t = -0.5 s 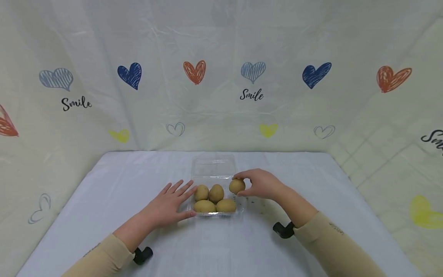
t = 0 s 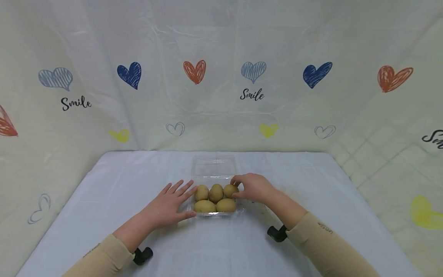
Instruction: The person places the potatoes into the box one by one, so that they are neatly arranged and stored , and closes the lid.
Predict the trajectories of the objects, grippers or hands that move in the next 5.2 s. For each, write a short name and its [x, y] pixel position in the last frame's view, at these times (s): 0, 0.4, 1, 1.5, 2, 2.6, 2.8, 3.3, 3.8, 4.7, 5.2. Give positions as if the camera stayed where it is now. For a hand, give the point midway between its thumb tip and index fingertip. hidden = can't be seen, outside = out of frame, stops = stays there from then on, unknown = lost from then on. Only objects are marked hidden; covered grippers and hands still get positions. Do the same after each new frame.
hinged lid of clear plastic box: [214, 165] [214, 165] [214, 165] [214, 165] [214, 165] [214, 165] [214, 165] [214, 165] [215, 164] [215, 161] [216, 185]
right hand: [238, 193] [235, 191] [234, 188] [234, 188] [240, 184] [246, 182] [244, 181] [243, 178] [242, 177] [247, 178] [250, 187]

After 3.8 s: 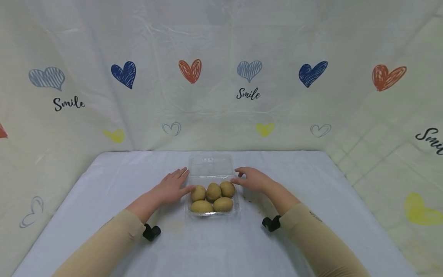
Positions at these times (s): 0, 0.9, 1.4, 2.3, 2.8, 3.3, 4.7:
hinged lid of clear plastic box: [211, 164] [212, 161] [212, 185] [212, 193] stops
left hand: [197, 179] [195, 172] [193, 186] [194, 199] stops
right hand: [239, 177] [244, 178] [247, 186] [246, 198] [244, 197] stops

